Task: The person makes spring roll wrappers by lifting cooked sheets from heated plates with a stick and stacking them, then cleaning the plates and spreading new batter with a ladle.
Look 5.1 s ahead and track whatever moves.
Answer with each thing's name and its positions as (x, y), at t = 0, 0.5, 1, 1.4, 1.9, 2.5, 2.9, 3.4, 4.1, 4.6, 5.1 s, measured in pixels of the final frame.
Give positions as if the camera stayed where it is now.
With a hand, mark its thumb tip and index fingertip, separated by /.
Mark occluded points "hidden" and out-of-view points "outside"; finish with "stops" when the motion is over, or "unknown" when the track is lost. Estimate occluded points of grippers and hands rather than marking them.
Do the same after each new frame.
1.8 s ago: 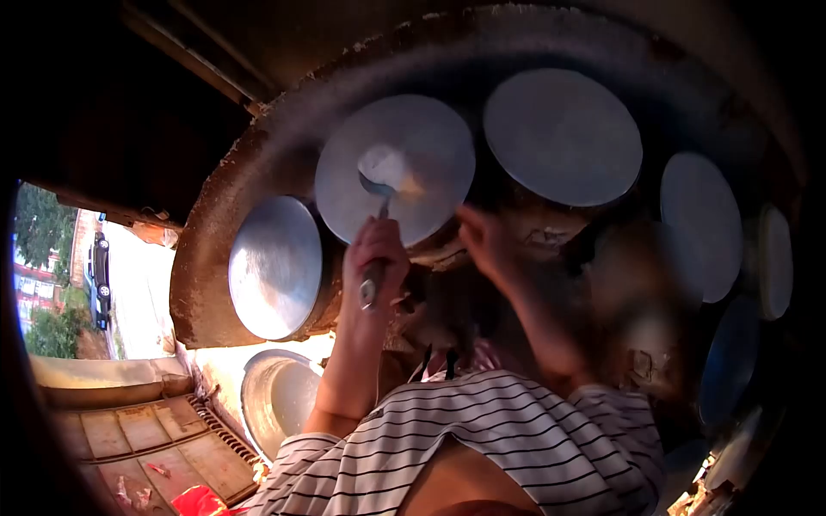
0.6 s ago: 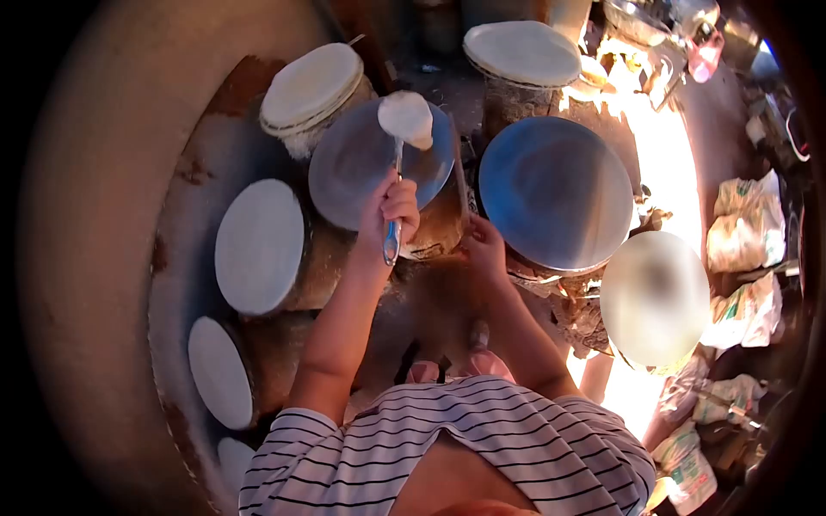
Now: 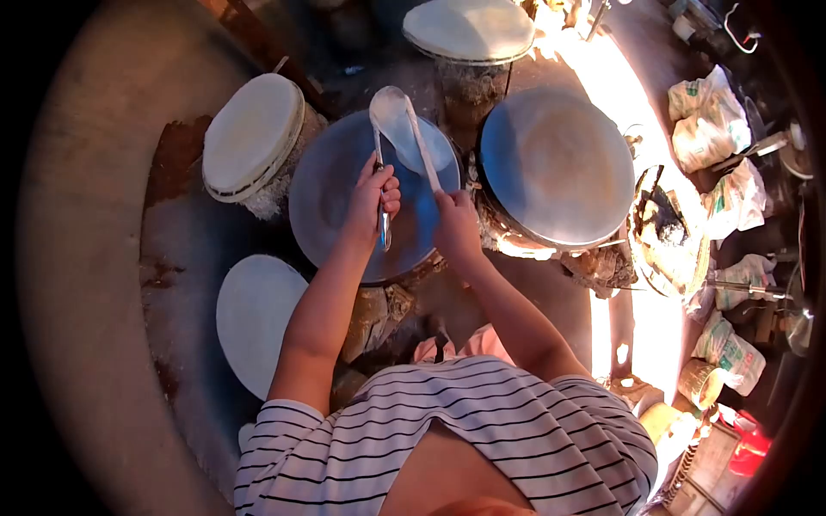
metal ladle: (378, 148) (343, 152) (302, 195) (292, 215) (316, 241) (347, 275) (368, 271) (389, 267) (341, 314) (337, 302) (269, 403)
flat wooden spreading stick: (427, 161) (437, 165) (372, 176) (358, 169) (354, 179) (367, 189) (371, 197) (342, 172) (408, 164) (441, 222) (361, 301)
left hand: (391, 169)/(385, 153) (347, 183)/(341, 156) (317, 231)/(303, 206) (316, 252)/(295, 229) (356, 264)/(324, 252) (387, 305)/(355, 291) (405, 318)/(375, 296) (415, 323)/(388, 289) (381, 357)/(352, 340) (381, 348)/(344, 324) (311, 432)/(279, 407)
right hand: (444, 219)/(440, 192) (454, 227)/(446, 204) (408, 218)/(396, 204) (394, 206)/(386, 197) (396, 190)/(378, 188) (420, 174)/(403, 179) (420, 162)/(405, 168) (396, 154)/(386, 154) (465, 145)/(447, 147) (525, 207)/(507, 205) (378, 328)/(376, 317)

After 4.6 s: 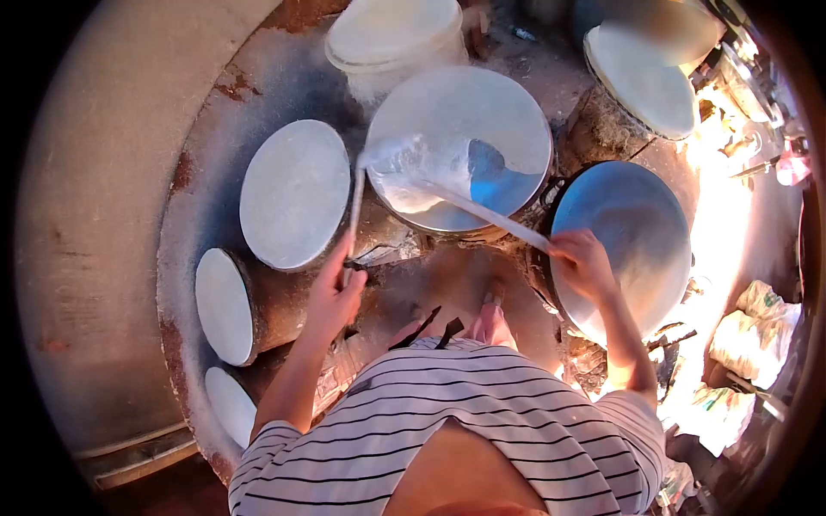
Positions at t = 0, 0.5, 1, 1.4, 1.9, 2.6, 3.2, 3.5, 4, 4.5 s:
metal ladle: (355, 213) (242, 250) (235, 253) (280, 232) (362, 188) (448, 150) (422, 174) (431, 202) (403, 270) outside
flat wooden spreading stick: (490, 215) (379, 224) (396, 229) (493, 200) (495, 215) (510, 182) (511, 201) (486, 230) (481, 261) (370, 480)
left hand: (359, 274)/(347, 234) (256, 295)/(248, 258) (253, 308)/(242, 267) (294, 298)/(283, 251) (379, 256)/(363, 202) (445, 188)/(450, 162) (424, 184)/(423, 179) (441, 213)/(437, 208) (392, 278)/(391, 308) outside
right hand: (565, 262)/(552, 248) (375, 255)/(381, 245) (402, 269)/(414, 261) (491, 238)/(495, 233) (496, 241)/(500, 231) (535, 237)/(532, 216) (543, 259)/(536, 240) (486, 284)/(488, 267) (528, 294)/(526, 275) (399, 462)/(386, 463)

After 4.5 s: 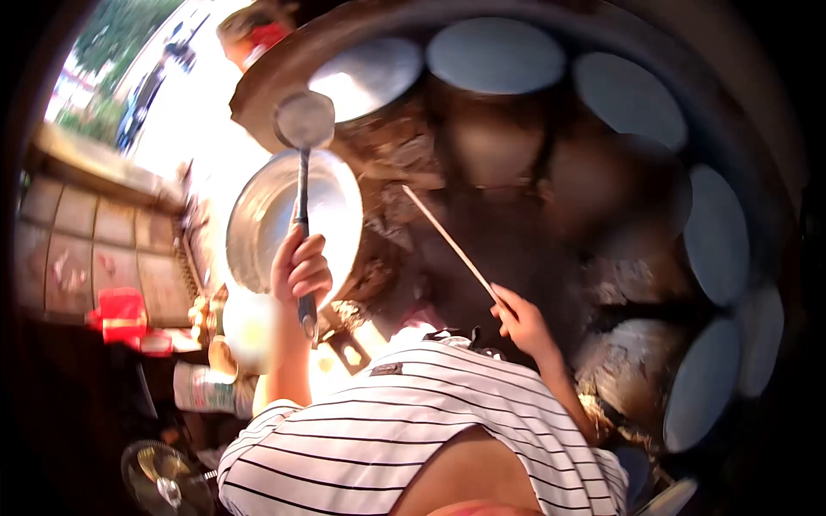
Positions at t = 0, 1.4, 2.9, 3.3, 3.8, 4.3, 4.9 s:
metal ladle: (303, 187) (148, 128) (102, 189) (169, 193) (146, 180) (175, 211) (217, 208)
flat wooden spreading stick: (458, 252) (192, 95) (158, 118) (210, 163) (195, 122) (223, 149) (273, 193)
left hand: (295, 225)/(292, 256) (146, 135)/(152, 149) (102, 198)/(104, 189) (170, 208)/(167, 209) (145, 188)/(145, 206) (176, 236)/(178, 218) (221, 216)/(217, 223)
right hand: (501, 310)/(495, 288) (219, 86)/(204, 90) (172, 113)/(160, 115) (245, 157)/(237, 158) (219, 116)/(211, 117) (253, 135)/(247, 140) (298, 190)/(294, 192)

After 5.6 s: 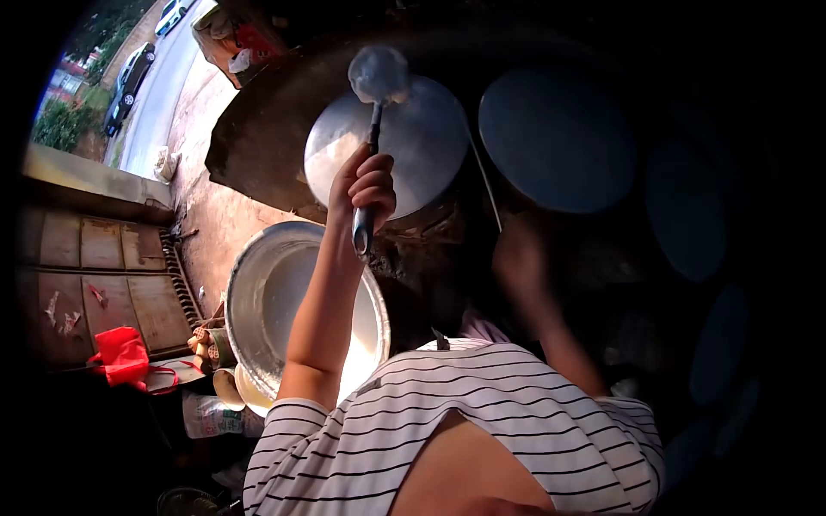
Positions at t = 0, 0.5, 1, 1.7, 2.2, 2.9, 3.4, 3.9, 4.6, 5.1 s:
metal ladle: (374, 133) (403, 125) (360, 114) (314, 151) (285, 182) (304, 182) (290, 191) (289, 205) (326, 239) (367, 261)
flat wooden spreading stick: (490, 196) (468, 173) (429, 114) (423, 130) (405, 131) (382, 132) (386, 130) (366, 112) (405, 119) (442, 183)
left hand: (366, 141)/(358, 170) (389, 165)/(396, 135) (358, 147)/(358, 118) (327, 175)/(316, 155) (301, 208)/(290, 190) (329, 198)/(307, 191) (320, 208)/(295, 203) (320, 217)/(295, 216) (355, 260)/(328, 247) (395, 298)/(366, 275)
right hand: (494, 245)/(494, 226) (467, 205)/(472, 183) (450, 164)/(443, 148) (454, 159)/(441, 143) (440, 156)/(427, 143) (425, 140)/(412, 138) (430, 123)/(416, 122) (411, 110)/(398, 108) (457, 139)/(444, 128) (496, 194)/(478, 187)

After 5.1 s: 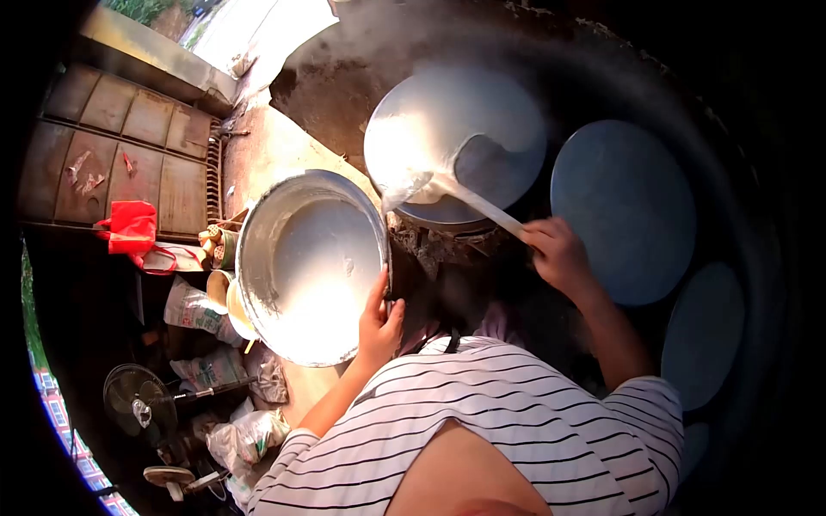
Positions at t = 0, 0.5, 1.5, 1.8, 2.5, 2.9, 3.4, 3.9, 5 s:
metal ladle: (388, 258) (234, 264) (344, 208) (406, 181) (440, 138) (439, 156) (379, 164) (283, 257) outside
flat wooden spreading stick: (493, 213) (400, 241) (491, 246) (526, 170) (539, 188) (508, 227) (473, 199) (459, 218) outside
left hand: (400, 305)/(382, 270) (267, 316)/(243, 279) (363, 272)/(343, 224) (414, 260)/(398, 208) (440, 141)/(431, 158) (448, 155)/(445, 156) (369, 174)/(353, 205) (275, 254)/(264, 279) outside
right hand: (540, 248)/(525, 235) (395, 257)/(405, 248) (502, 289)/(504, 272) (532, 204)/(534, 184) (541, 211)/(544, 196) (507, 251)/(509, 236) (491, 223)/(493, 206) (472, 250)/(480, 233) outside

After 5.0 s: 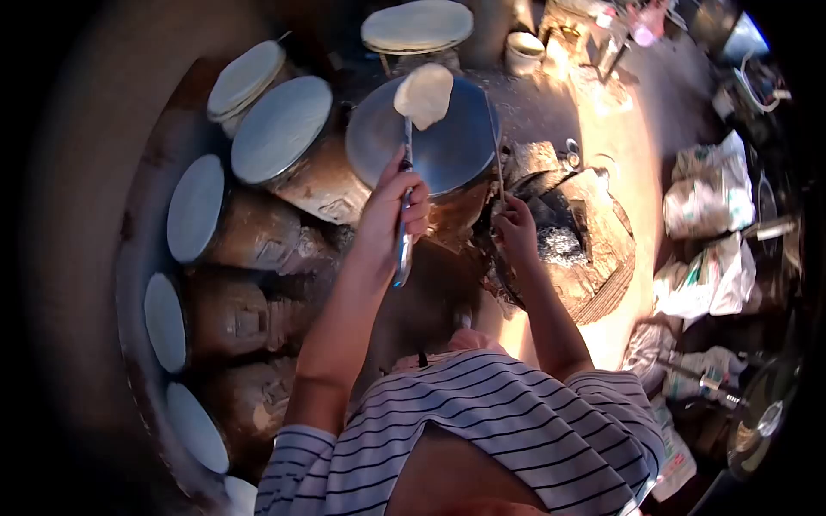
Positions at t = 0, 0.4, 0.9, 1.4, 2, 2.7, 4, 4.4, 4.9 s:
metal ladle: (408, 152) (467, 132) (420, 99) (398, 87) (369, 79) (335, 94) (355, 157) (369, 168) (328, 184)
flat wooden spreading stick: (499, 174) (500, 183) (459, 131) (455, 123) (436, 114) (415, 119) (401, 108) (401, 123) (442, 130)
left hand: (415, 179)/(407, 148) (449, 167)/(465, 137) (397, 127)/(413, 104) (380, 114)/(395, 93) (359, 107)/(369, 86) (336, 123)/(334, 102) (355, 194)/(348, 170) (355, 207)/(359, 178) (327, 216)/(323, 195)
right hand: (497, 218)/(503, 197) (490, 228)/(499, 209) (436, 178)/(451, 158) (438, 164)/(447, 150) (426, 154)/(428, 139) (421, 168)/(419, 151) (444, 122)/(433, 120) (452, 136)/(438, 131) (482, 139)/(470, 129)

